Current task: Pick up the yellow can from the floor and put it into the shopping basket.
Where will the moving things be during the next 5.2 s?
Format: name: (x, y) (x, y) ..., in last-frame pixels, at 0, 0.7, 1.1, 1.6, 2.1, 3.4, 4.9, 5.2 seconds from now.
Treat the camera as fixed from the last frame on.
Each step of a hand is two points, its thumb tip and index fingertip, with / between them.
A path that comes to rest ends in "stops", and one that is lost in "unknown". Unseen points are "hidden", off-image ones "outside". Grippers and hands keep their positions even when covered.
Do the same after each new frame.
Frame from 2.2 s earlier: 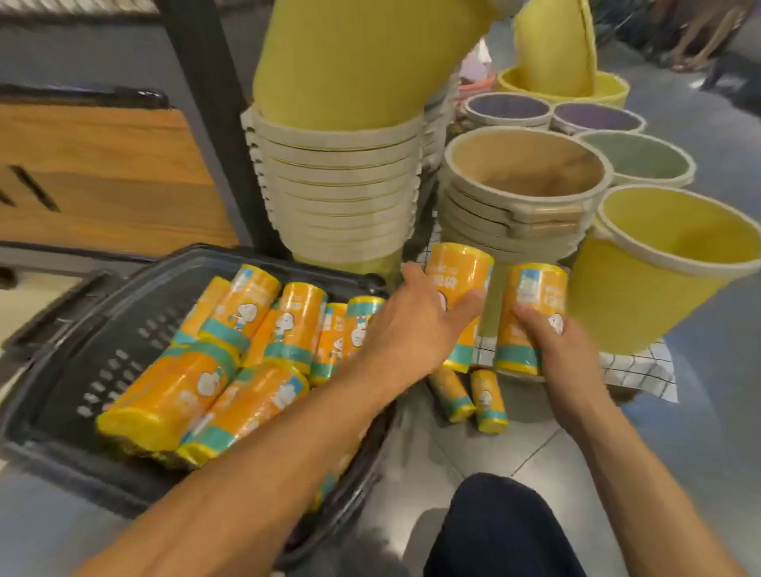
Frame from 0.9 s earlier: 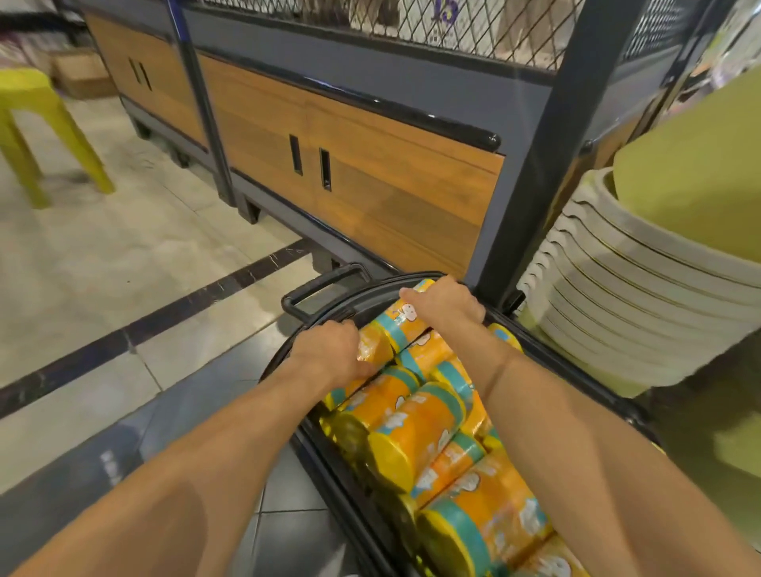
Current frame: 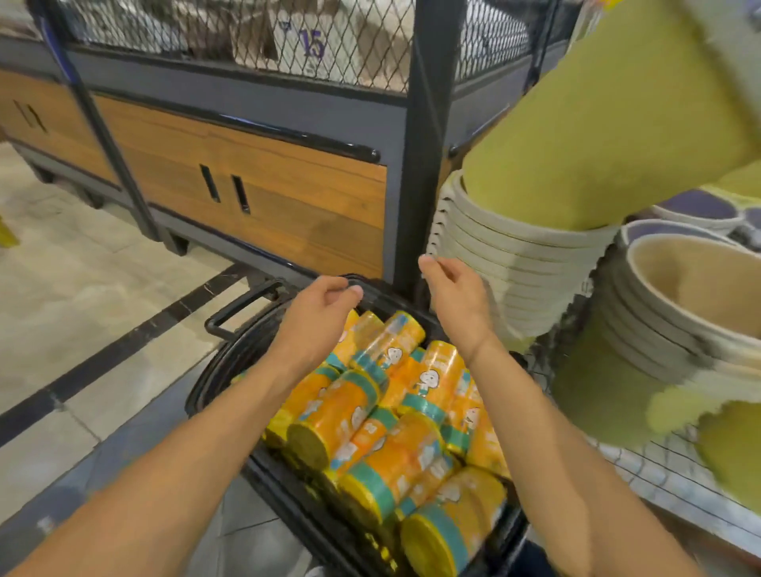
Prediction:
black shopping basket: (363, 434) (363, 434) (363, 434) (363, 434) (363, 434) (363, 434) (363, 434) (358, 402)
yellow can with teal band: (333, 347) (333, 347) (333, 347) (333, 347) (333, 347) (333, 347) (333, 347) (269, 336)
yellow can with teal band: (388, 346) (388, 346) (388, 346) (388, 346) (388, 346) (388, 346) (388, 346) (316, 291)
yellow can with teal band: (556, 489) (556, 489) (556, 489) (542, 479) (557, 522) (325, 349) (281, 376) (281, 397)
yellow can with teal band: (614, 524) (614, 524) (614, 524) (583, 507) (625, 546) (401, 315) (331, 312) (332, 328)
yellow can with teal band: (454, 521) (454, 521) (454, 521) (454, 521) (454, 521) (454, 521) (454, 521) outside
yellow can with teal band: (333, 416) (333, 416) (333, 416) (333, 416) (333, 416) (333, 416) (333, 416) (337, 438)
left hand: (359, 283)/(353, 279) (671, 494)/(647, 465) (576, 475)/(563, 464) (559, 486)/(523, 482) (571, 530)/(540, 519) (344, 374)/(309, 353) (271, 320)/(256, 309) (292, 316)/(270, 320)
right hand: (423, 256)/(421, 269) (743, 486)/(718, 497) (650, 516)/(655, 524) (571, 502)/(590, 515) (615, 535)/(625, 553) (384, 294)/(439, 301) (436, 311)/(437, 313) (528, 400)/(556, 442)

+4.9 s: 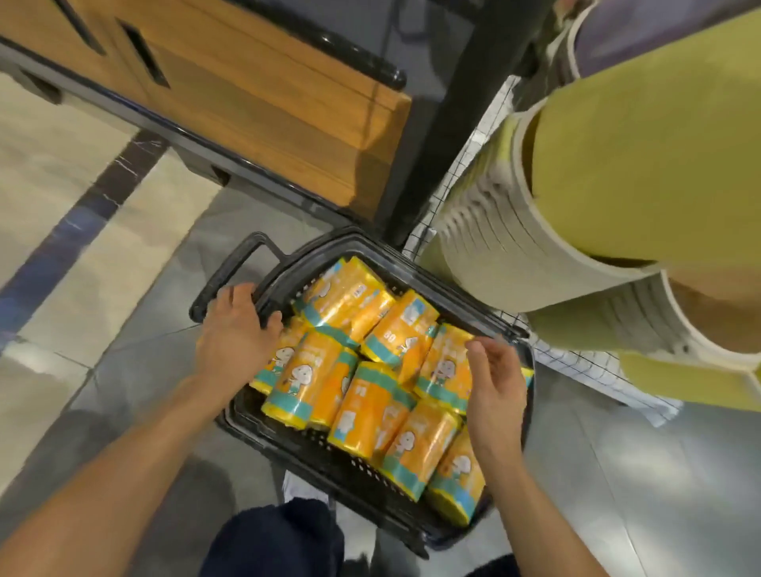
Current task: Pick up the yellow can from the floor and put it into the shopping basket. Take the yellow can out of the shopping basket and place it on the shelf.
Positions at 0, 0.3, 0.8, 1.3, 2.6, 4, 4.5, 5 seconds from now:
black shopping basket: (371, 387) (380, 377) (378, 373) (355, 387) hidden hidden hidden hidden
yellow can with teal band: (277, 355) (279, 354) (274, 355) (232, 384) hidden hidden hidden hidden
yellow can with teal band: (319, 285) (320, 287) (317, 286) (279, 299) hidden hidden hidden hidden
yellow can with teal band: (303, 378) (300, 381) (292, 383) (259, 413) hidden hidden hidden hidden
yellow can with teal band: (340, 294) (337, 296) (334, 298) (297, 311) hidden hidden hidden hidden
yellow can with teal band: (419, 447) (420, 450) (414, 451) (406, 471) hidden hidden hidden hidden
yellow can with teal band: (459, 476) (463, 476) (459, 478) (460, 492) hidden hidden hidden hidden
yellow can with teal band: (363, 409) (363, 411) (357, 412) (338, 435) hidden hidden hidden hidden
yellow can with teal band: (400, 328) (404, 328) (400, 328) (375, 334) hidden hidden hidden hidden
yellow can with teal band: (447, 368) (448, 369) (445, 368) (427, 370) hidden hidden hidden hidden
left hand: (276, 316)/(250, 295) (294, 298)/(265, 294) (293, 309)/(274, 308) (254, 321)/(236, 316) unknown
right hand: (475, 346)/(473, 343) (535, 402)/(544, 417) (516, 430)/(497, 449) (517, 433)/(501, 463) unknown

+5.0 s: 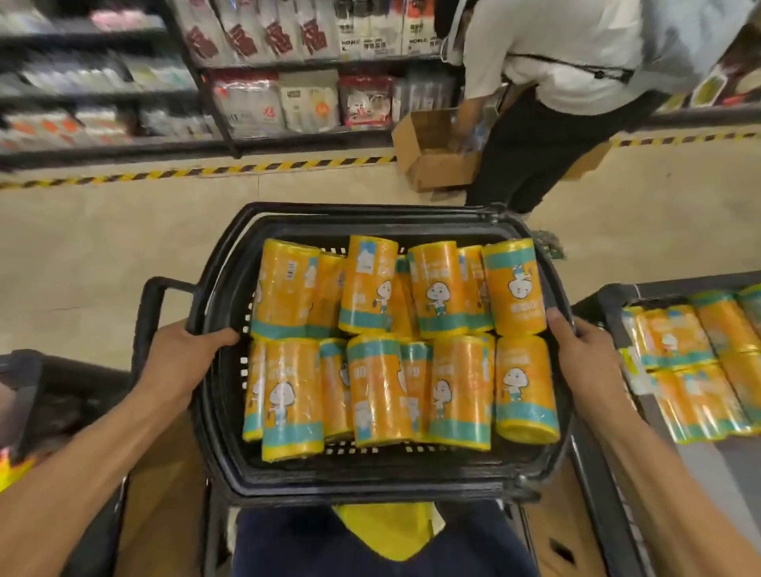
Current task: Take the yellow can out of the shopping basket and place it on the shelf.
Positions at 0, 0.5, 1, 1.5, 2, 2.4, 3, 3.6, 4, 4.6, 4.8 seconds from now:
black shopping basket: (380, 355) (395, 349) (402, 372) (405, 374) (405, 373) (412, 368) (439, 363) stops
yellow can with teal band: (254, 390) (328, 359) (352, 381) (357, 388) (355, 390) (366, 385) hidden hidden hidden hidden hidden
yellow can with teal band: (293, 397) (348, 367) (367, 390) (370, 396) (370, 398) (377, 388) hidden hidden hidden hidden hidden
yellow can with teal band: (285, 289) (344, 311) (361, 342) (364, 350) (363, 350) (371, 345) hidden hidden hidden hidden hidden
yellow can with teal band: (460, 390) (440, 373) (440, 393) (440, 398) (441, 398) (442, 391) (449, 391) stops
yellow can with teal band: (524, 388) (477, 377) (472, 394) (470, 397) (471, 397) (469, 392) stops
yellow can with teal band: (378, 389) (394, 367) (404, 386) (406, 392) (406, 394) (410, 386) hidden hidden hidden hidden hidden
yellow can with teal band: (369, 283) (391, 307) (400, 339) (402, 345) (402, 346) (409, 342) hidden hidden hidden hidden hidden
yellow can with teal band: (438, 289) (429, 310) (431, 338) (432, 345) (432, 347) (438, 343) hidden hidden hidden hidden hidden
yellow can with teal band: (515, 287) (474, 321) (467, 347) stops
left hand: (240, 335)/(232, 329) (318, 332)/(310, 330) (340, 362)/(333, 363) (345, 366)/(333, 372) (343, 369)/(331, 373) (367, 359)/(348, 360) (579, 293)/(583, 273) outside outside outside (719, 482)/(737, 468)
right hand: (551, 311)/(543, 342) (492, 325)/(492, 341) (485, 358)/(490, 370) (485, 364)/(484, 374) (486, 365)/(485, 374) (481, 358)/(486, 371) (633, 316)/(621, 306) outside outside outside outside

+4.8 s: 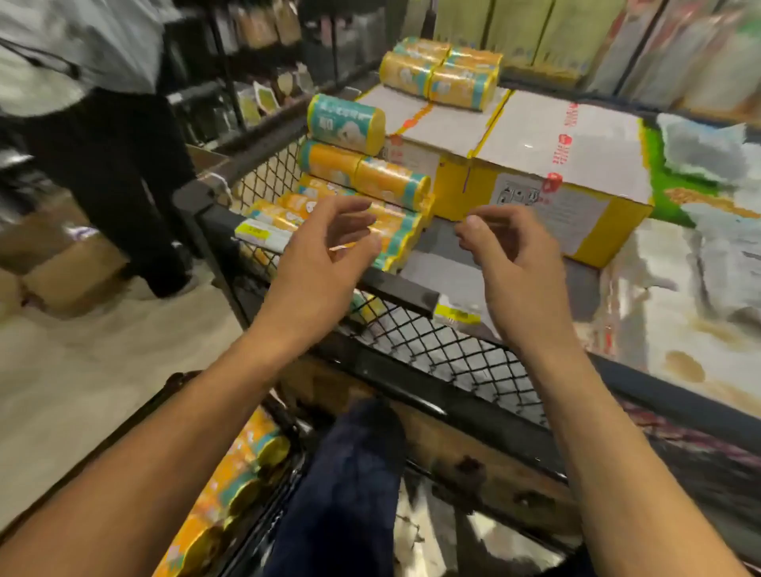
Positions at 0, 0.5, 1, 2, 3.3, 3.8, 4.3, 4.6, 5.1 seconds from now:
yellow can with teal band: (221, 468) (221, 468) (226, 473) (186, 331) (414, 331) hidden hidden hidden hidden
yellow can with teal band: (255, 434) (255, 434) (253, 427) (298, 345) (528, 378) hidden hidden hidden hidden
yellow can with teal band: hidden hidden hidden hidden hidden hidden (163, 539) (163, 539) (163, 516)
left hand: (375, 238)/(373, 212) (180, 440)/(167, 443) (232, 450)/(199, 471) (193, 314)/(185, 279) (467, 311)/(473, 313) (277, 215)/(293, 210) (68, 466)/(68, 457) (104, 561)/outside (125, 561)/outside
right hand: (471, 216)/(466, 217) (214, 400)/(233, 389) (240, 456)/(268, 419) (287, 350)/(309, 322) (520, 306)/(521, 330) (391, 187)/(391, 201) (149, 412)/(169, 392) (136, 529)/(183, 482) (143, 528)/(186, 485)

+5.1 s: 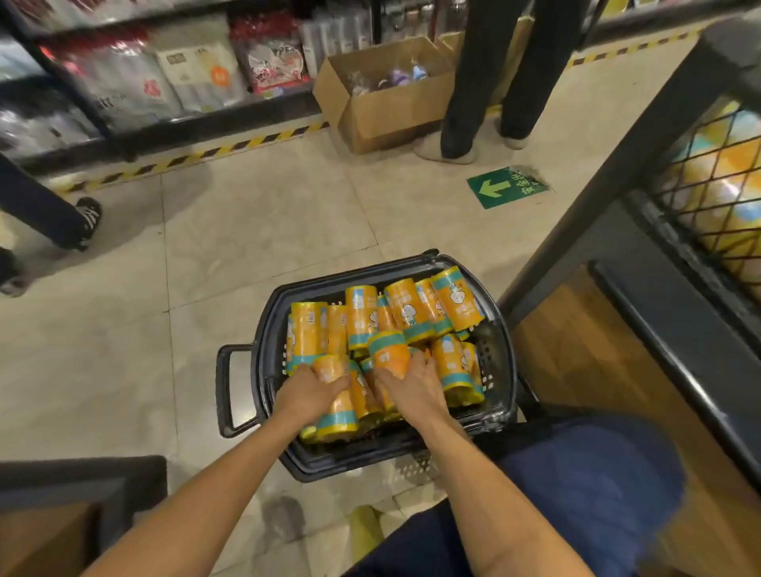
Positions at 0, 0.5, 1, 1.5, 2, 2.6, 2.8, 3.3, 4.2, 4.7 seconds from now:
yellow can with teal band: (334, 396) (601, 251) hidden outside outside hidden hidden hidden hidden hidden
yellow can with teal band: (392, 366) outside hidden outside outside hidden hidden hidden hidden hidden
yellow can with teal band: (361, 316) (361, 316) (361, 316) (361, 316) (361, 316) (361, 316) (361, 316) (361, 316) (388, 298) outside
yellow can with teal band: (408, 309) (408, 309) (408, 309) (408, 309) (408, 309) (408, 309) (408, 309) (408, 309) (463, 301) outside
left hand: (352, 376)/(321, 377) (626, 233)/(584, 216) outside outside outside outside (478, 217)/(491, 213) (361, 308)/(346, 303) (398, 293)/(370, 281) outside
right hand: (377, 365)/(410, 353) (729, 301)/outside unknown

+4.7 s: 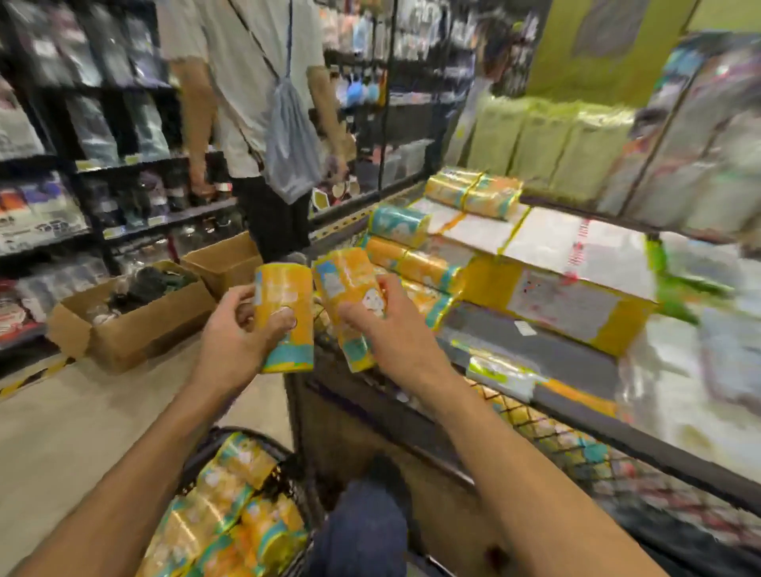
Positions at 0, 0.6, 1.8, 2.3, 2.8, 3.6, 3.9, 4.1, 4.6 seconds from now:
yellow can with teal band: outside outside outside outside outside outside outside (110, 549) (184, 333)
yellow can with teal band: (284, 316) (515, 293) (490, 342) (496, 337) stops
yellow can with teal band: (352, 307) (596, 308) (565, 369) hidden hidden hidden hidden hidden hidden
yellow can with teal band: (227, 461) (227, 461) (227, 461) (227, 461) (227, 461) (237, 456) (239, 460) (234, 458) (294, 307)
left hand: (298, 312)/(273, 294) (523, 303)/(536, 271) (517, 336)/(516, 333) (409, 252)/(412, 248) (108, 448)/(109, 438) (100, 568)/outside (108, 569)/outside (132, 520)/(92, 549) (211, 308)/(186, 308)
right hand: (341, 305)/(358, 286) (580, 312)/(597, 290) (551, 335)/(557, 354) (471, 246)/(467, 248) (195, 398)/(203, 382) (223, 476)/(247, 445) (226, 477)/(248, 451) (215, 467)/(237, 445) (278, 304)/(305, 288)

